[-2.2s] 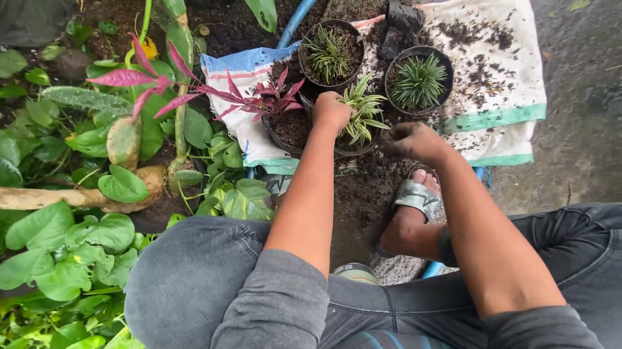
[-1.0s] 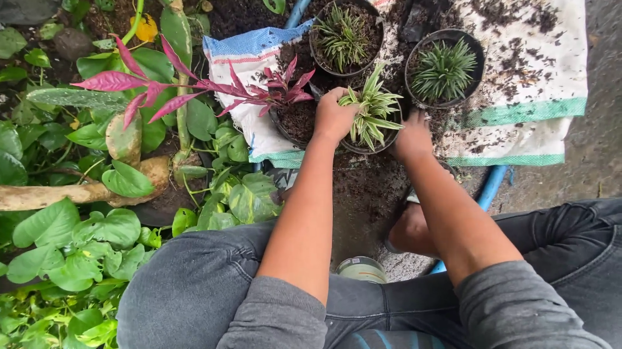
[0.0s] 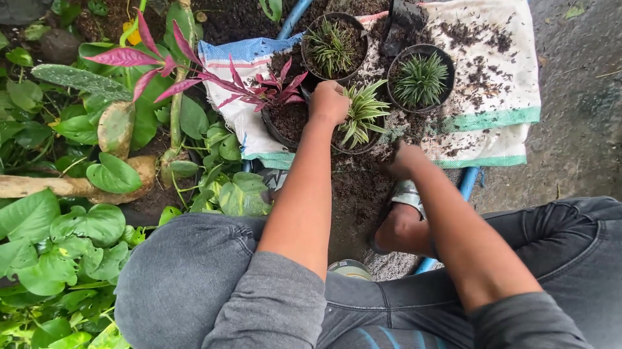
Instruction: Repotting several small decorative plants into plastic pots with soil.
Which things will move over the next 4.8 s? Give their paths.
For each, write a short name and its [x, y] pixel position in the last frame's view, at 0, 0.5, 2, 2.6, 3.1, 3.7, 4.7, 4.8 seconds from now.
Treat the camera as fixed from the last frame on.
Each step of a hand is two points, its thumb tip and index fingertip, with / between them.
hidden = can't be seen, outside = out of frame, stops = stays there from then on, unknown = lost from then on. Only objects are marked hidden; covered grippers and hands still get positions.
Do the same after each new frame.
black pot with variegated spider plant: [360, 116] [364, 116] [356, 120] [356, 120] [344, 121] [346, 120] [354, 115] [354, 114]
left hand: [344, 103]/[346, 99] [356, 115]/[356, 100] [350, 127]/[337, 115] [353, 138]/[364, 124] [322, 122]/[322, 115] [319, 118]/[321, 110] [345, 122]/[350, 107] [347, 119]/[347, 100]
right hand: [378, 170]/[399, 150] [377, 168]/[370, 160] [347, 185]/[363, 153] [398, 133]/[400, 125] [389, 125]/[389, 122] [384, 178]/[382, 172] [386, 132]/[397, 122] [379, 128]/[387, 118]

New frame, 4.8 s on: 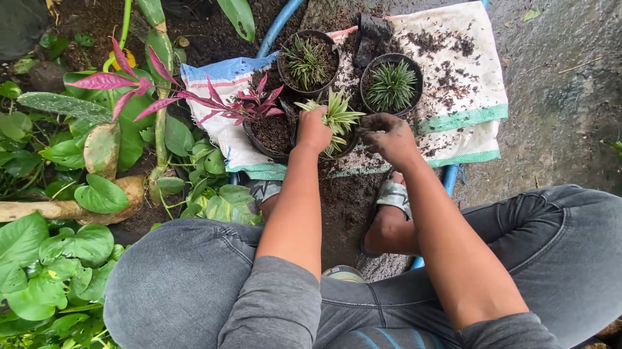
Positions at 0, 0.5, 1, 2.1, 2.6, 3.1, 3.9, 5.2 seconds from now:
black pot with variegated spider plant: [335, 121] [340, 124] [378, 143] [368, 137] stops
round black plastic pot: [309, 62] [309, 62] [309, 62] [317, 94] [312, 94] [322, 92] [320, 97] [320, 97]
small yellow-green grassy plant: [305, 62] [305, 62] [305, 62] [316, 97] [320, 95] [324, 58] [278, 34] [295, 83]
left hand: [330, 127]/[329, 110] [311, 113]/[310, 111] [305, 107]/[302, 108] [306, 113]/[291, 70] [305, 100]/[310, 93] [306, 57]/[309, 49] [257, 35]/[255, 24] [284, 96]/[288, 85]
right hand: [358, 132]/[365, 123] [354, 144]/[366, 142] [404, 140]/[407, 135] [341, 103]/[343, 91] [347, 101]/[348, 82] [357, 80]/[353, 66] [321, 104]/[318, 96] [353, 60]/[348, 47]

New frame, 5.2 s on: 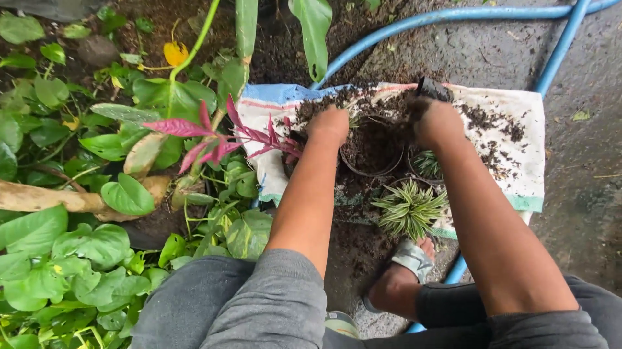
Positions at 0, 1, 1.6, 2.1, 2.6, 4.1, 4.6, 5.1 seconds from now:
small yellow-green grassy plant: [349, 123] [338, 115] [338, 123] [329, 120] [334, 126] [328, 127] [331, 131] [337, 135]
left hand: [337, 134]/[341, 124] [343, 131]/[338, 121] [341, 148]/[334, 136] [340, 148]/[335, 133] [342, 150]/[337, 139] [328, 144]/[325, 142] [338, 164]/[330, 154] [342, 167]/[334, 157]
right hand: [416, 122]/[413, 108] [369, 147]/[364, 140] [417, 122]/[423, 108] [362, 163]/[357, 150] [349, 165]/[363, 140] [393, 132]/[396, 115] [379, 161]/[379, 150] [364, 153]/[367, 151]

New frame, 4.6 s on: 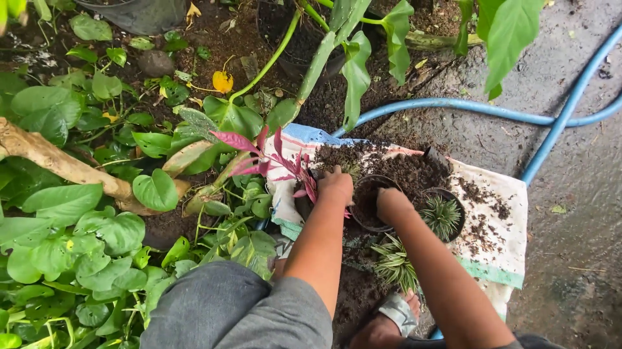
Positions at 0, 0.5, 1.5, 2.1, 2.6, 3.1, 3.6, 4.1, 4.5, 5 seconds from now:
left hand: [349, 202]/[343, 192] [353, 206]/[345, 195] [356, 201]/[348, 196] [354, 200]/[346, 200] [359, 196]/[356, 195] [350, 192]/[346, 192] [357, 195]/[352, 198] [358, 197]/[348, 197] stops
right hand: [383, 208]/[384, 198] [373, 198]/[376, 197] [377, 223]/[363, 219] [351, 213]/[358, 204] [373, 206]/[374, 191] [410, 178]/[409, 172] [368, 209]/[369, 191] [383, 217]/[380, 203] [367, 220]/[369, 217] [372, 223]/[362, 213]

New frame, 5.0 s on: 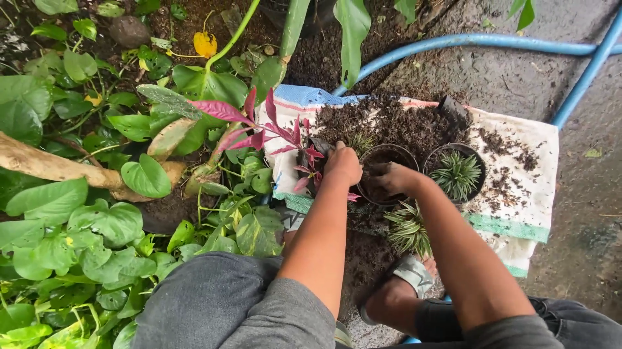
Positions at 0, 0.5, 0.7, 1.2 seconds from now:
right hand: [378, 192]/[367, 182] [400, 133]/[396, 124] [388, 174]/[389, 168] [389, 191]/[388, 191]

